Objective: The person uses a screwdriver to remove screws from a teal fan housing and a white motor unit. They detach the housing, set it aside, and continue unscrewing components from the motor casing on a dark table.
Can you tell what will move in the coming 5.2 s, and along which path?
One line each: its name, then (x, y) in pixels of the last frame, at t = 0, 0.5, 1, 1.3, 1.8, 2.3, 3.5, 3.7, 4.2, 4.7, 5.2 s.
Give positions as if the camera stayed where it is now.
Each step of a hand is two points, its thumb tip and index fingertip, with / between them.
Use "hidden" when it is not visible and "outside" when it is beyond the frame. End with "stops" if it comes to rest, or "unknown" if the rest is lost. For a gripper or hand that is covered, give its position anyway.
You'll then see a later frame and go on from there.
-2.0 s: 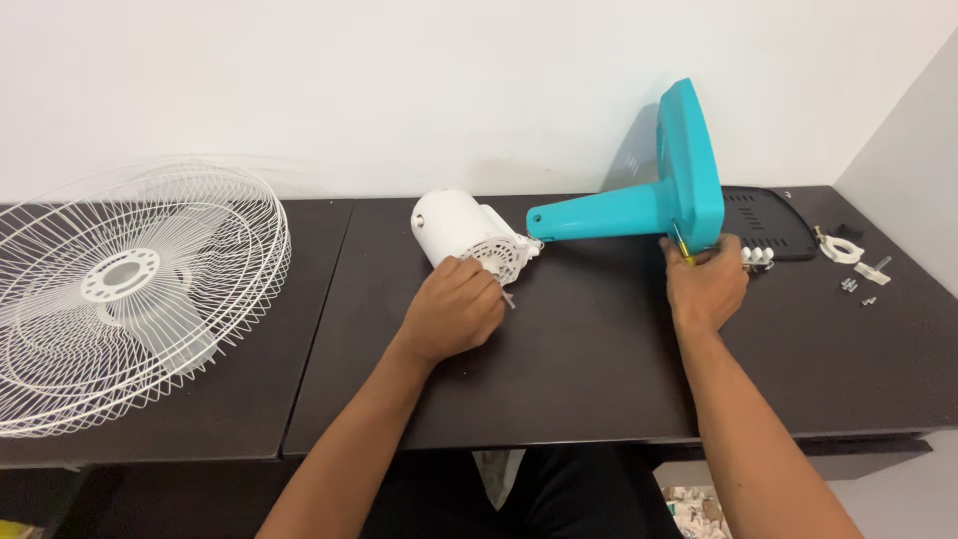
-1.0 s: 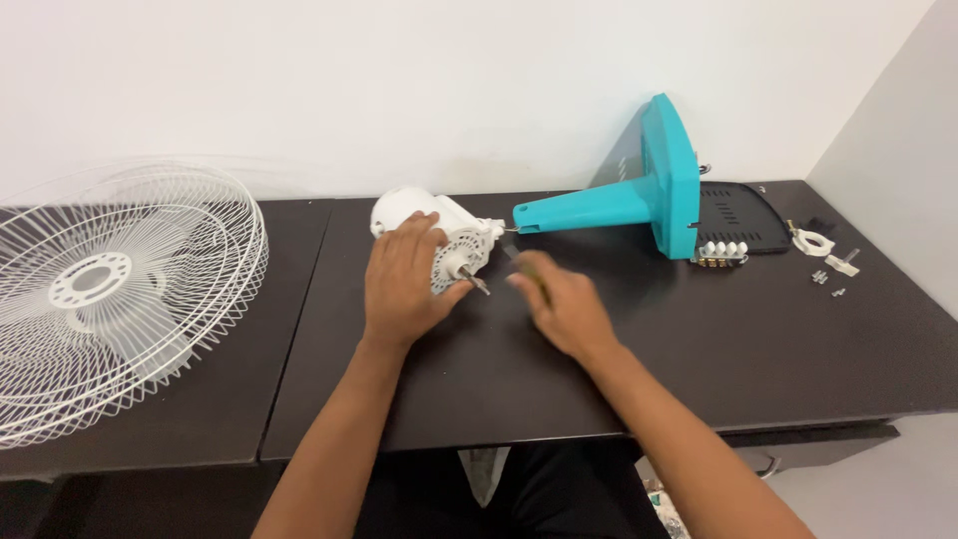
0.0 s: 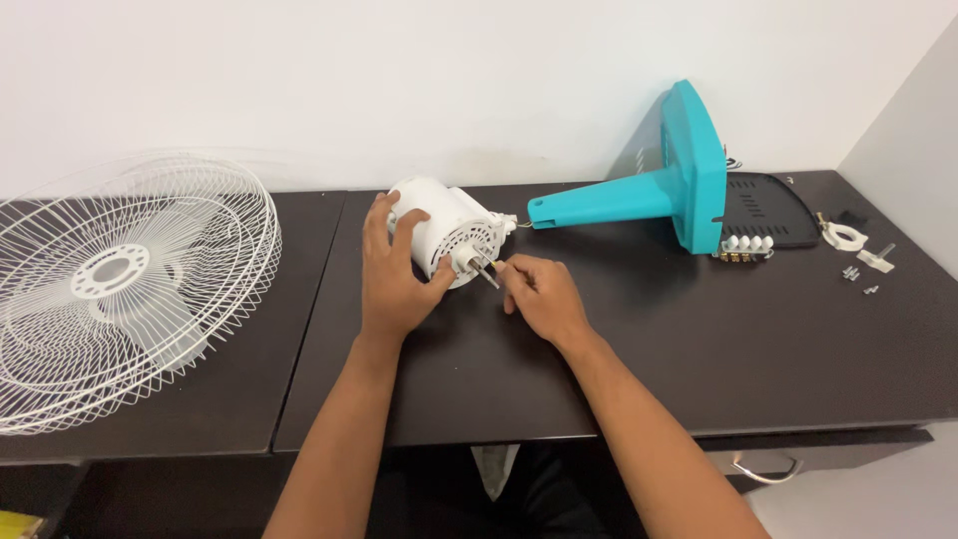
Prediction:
white fan motor unit: (445, 228) (447, 228) (442, 218) (443, 207) (461, 203) (454, 208) (452, 208) (448, 211) (448, 211) (450, 219) (452, 218)
yellow screwdriver: (500, 269) (506, 268) (537, 246) (553, 202) (549, 159) (538, 175) (475, 106) (468, 120) (470, 123) (465, 126) (489, 128)
left hand: (447, 259)/(424, 218) (447, 265)/(430, 213) (484, 270)/(483, 245) (493, 256)/(483, 225) (465, 168)/(456, 176) (460, 164)/(452, 167) (464, 131)/(469, 176) (449, 122)/(458, 169) (448, 126)/(459, 170) (449, 124)/(476, 144) (451, 163)/(472, 156)
right hand: (499, 268)/(500, 286) (504, 264)/(503, 284) (520, 237)/(531, 228) (539, 204)/(543, 185) (526, 154)/(529, 147) (524, 173)/(532, 163) (469, 117)/(468, 62) (465, 129)/(460, 82) (469, 128)/(458, 86) (461, 134)/(453, 88) (475, 134)/(487, 92)

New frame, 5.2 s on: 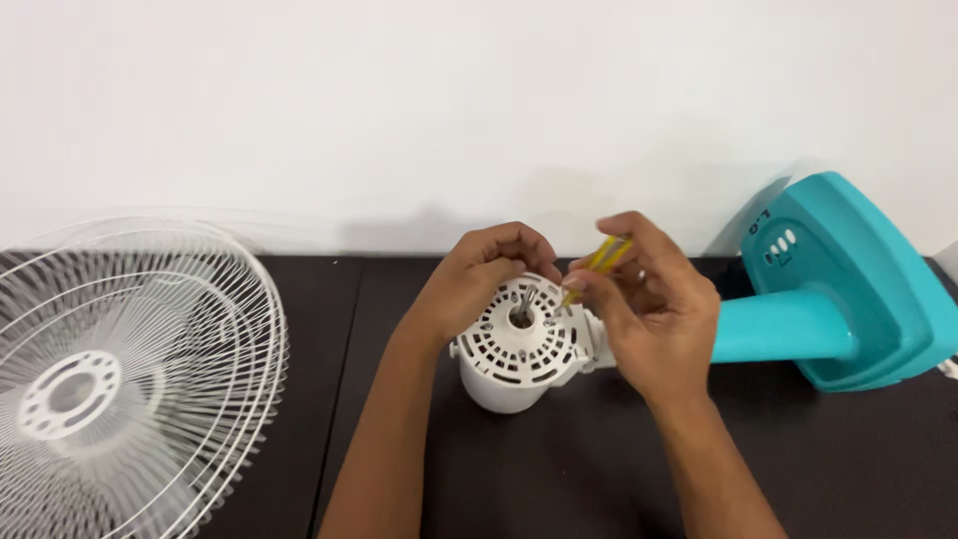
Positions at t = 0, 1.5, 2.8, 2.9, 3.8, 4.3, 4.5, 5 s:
white fan motor unit: (515, 344) (519, 356) (522, 362) (522, 362) (530, 369) (528, 366) (518, 372) (539, 368)
yellow screwdriver: (594, 268) (590, 270) (603, 296) (606, 300) (600, 290) (606, 304) (591, 291) (580, 280)
left hand: (517, 268)/(546, 264) (526, 271)/(550, 263) (534, 280)/(557, 283) (527, 280)/(555, 280) (540, 289)/(570, 284) (540, 280)/(564, 288) (528, 264)/(550, 291) (542, 299)/(529, 311)
right hand: (572, 269)/(598, 218) (583, 265)/(583, 220) (591, 283)/(592, 243) (599, 285)/(601, 240) (590, 273)/(584, 233) (603, 291)/(607, 247) (591, 288)/(591, 252) (566, 280)/(573, 218)

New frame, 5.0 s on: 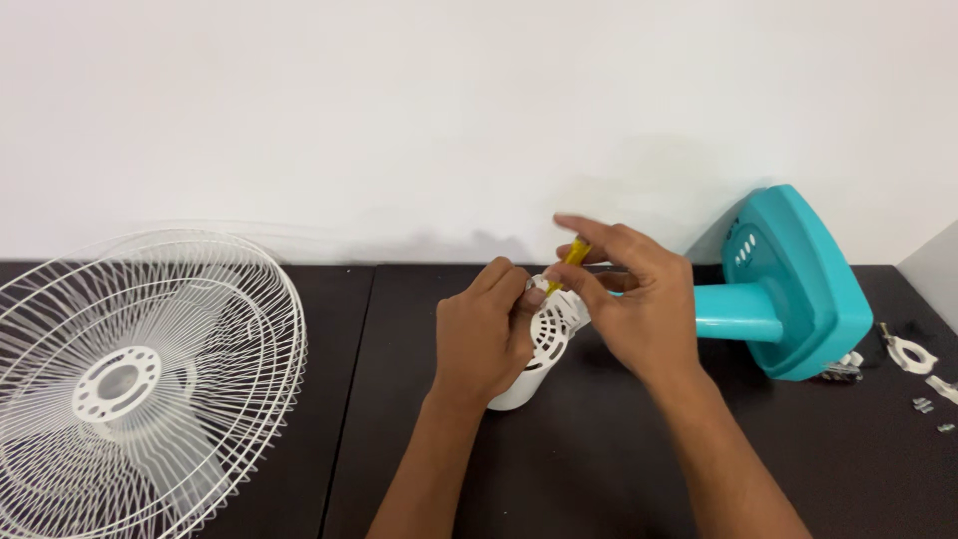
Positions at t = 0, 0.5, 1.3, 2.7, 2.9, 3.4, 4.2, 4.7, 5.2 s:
yellow screwdriver: (566, 268) (563, 287) (575, 279) (563, 287) stops
left hand: (536, 285)/(526, 295) (546, 322)/(534, 325) (546, 308)/(544, 309) (512, 290)/(534, 286) stops
right hand: (555, 268)/(560, 218) (570, 288)/(555, 252) (573, 279)/(568, 226) (552, 293)/(551, 249) (570, 281)/(558, 248) (579, 277)/(563, 234) (583, 286)/(567, 251) (584, 280)/(569, 233) (572, 294)/(562, 244)

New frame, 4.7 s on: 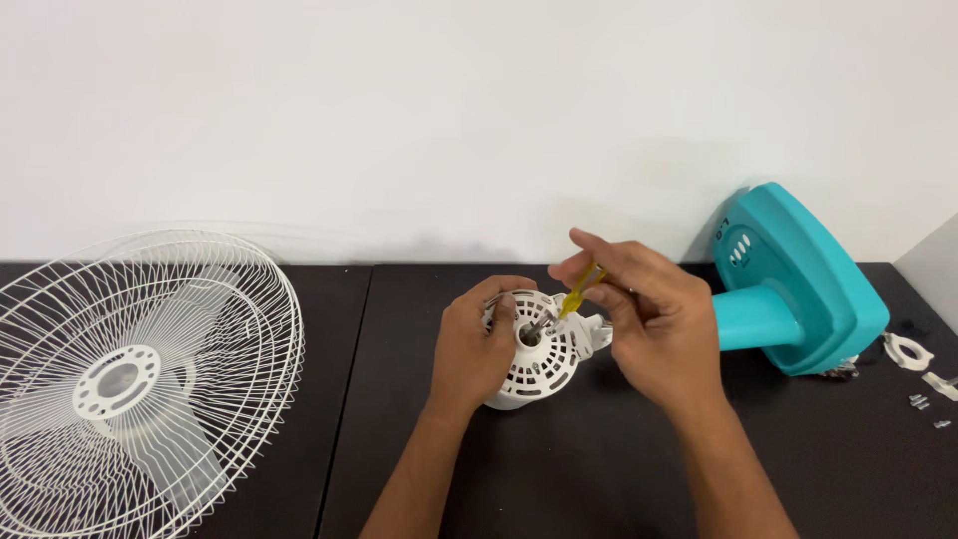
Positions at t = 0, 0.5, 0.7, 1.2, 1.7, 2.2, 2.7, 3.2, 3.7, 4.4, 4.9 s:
yellow screwdriver: (576, 295) (573, 295) (577, 296) (576, 293) (570, 296) (569, 300) (570, 298) (561, 311) (585, 330) (599, 326) (609, 322)
right hand: (587, 284)/(571, 236) (575, 298)/(564, 248) (580, 286)/(563, 241) (565, 287)/(575, 238) (562, 290)/(576, 249) (560, 295)/(571, 258) (576, 283)/(575, 253) (588, 299)/(564, 278) (556, 324)/(550, 313) (543, 327)/(554, 315) (563, 309)/(571, 298)

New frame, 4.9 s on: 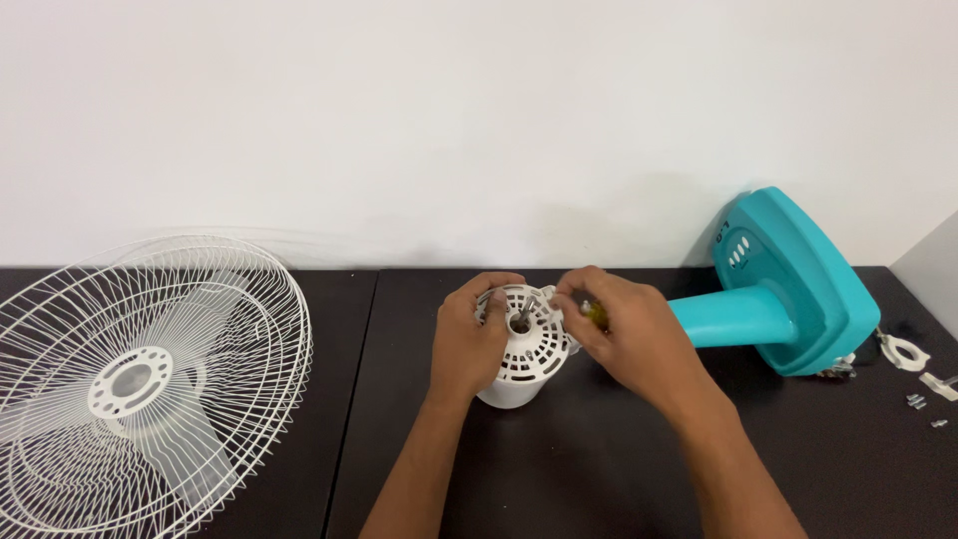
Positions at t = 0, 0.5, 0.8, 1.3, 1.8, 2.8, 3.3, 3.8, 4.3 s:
yellow screwdriver: (596, 314) (664, 357) (680, 433) (721, 449) (773, 415) (920, 422) stops
small metal screw: (557, 316) (608, 319) (643, 356) hidden hidden hidden (956, 445) hidden hidden
left hand: (499, 288)/(518, 283) (512, 314)/(510, 306) (646, 364)/(643, 348) (684, 380)/(685, 376) (722, 414)/(718, 414) (916, 450)/(918, 440) (952, 445)/(953, 428) (948, 448)/(949, 447) (943, 452)/(938, 454)
right hand: (556, 308)/(564, 297) (617, 333)/(611, 318) (653, 346)/(632, 348) (678, 378)/(661, 367) (730, 417)/(729, 387) (918, 460)/(907, 446) outside/(952, 448) outside outside

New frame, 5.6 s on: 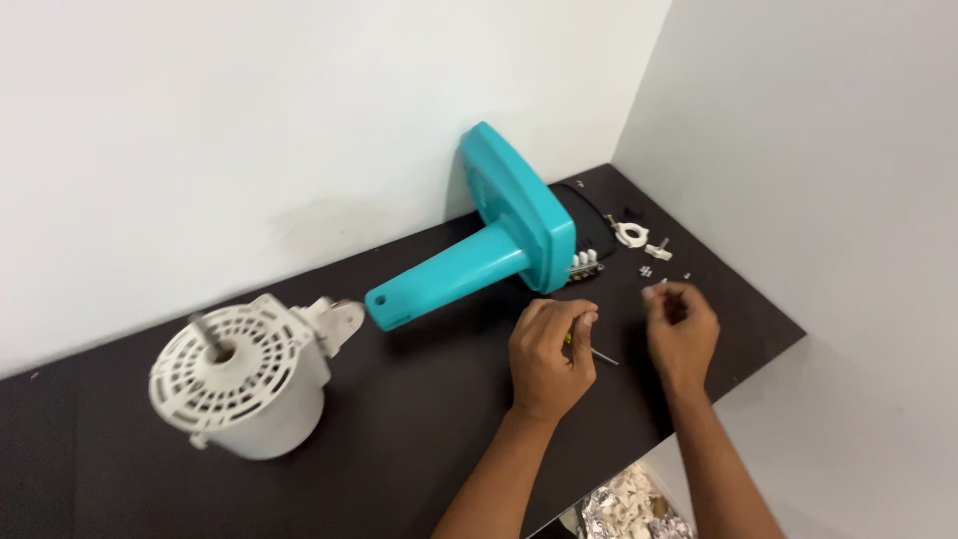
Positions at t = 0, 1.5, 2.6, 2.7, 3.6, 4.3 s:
white fan motor unit: (244, 377) (245, 347) (287, 378) (259, 377) (242, 356) (246, 353)
teal fan base housing: (497, 235) (497, 235) (488, 247) (483, 252) (482, 264) (482, 264)
yellow screwdriver: (578, 346) (488, 382) (409, 370) (368, 384) (333, 406) (313, 427)
left hand: (592, 310)/(592, 308) (177, 330)/(153, 321) (269, 400)/(221, 367) (272, 402)/(222, 369) (230, 375)/(124, 360) (242, 362)/(168, 338)
right hand: (647, 293)/(655, 293) (491, 380)/(486, 375) (421, 360)/(404, 348) (380, 363)/(366, 366) (331, 396)/(344, 382) (308, 405)/(321, 386)

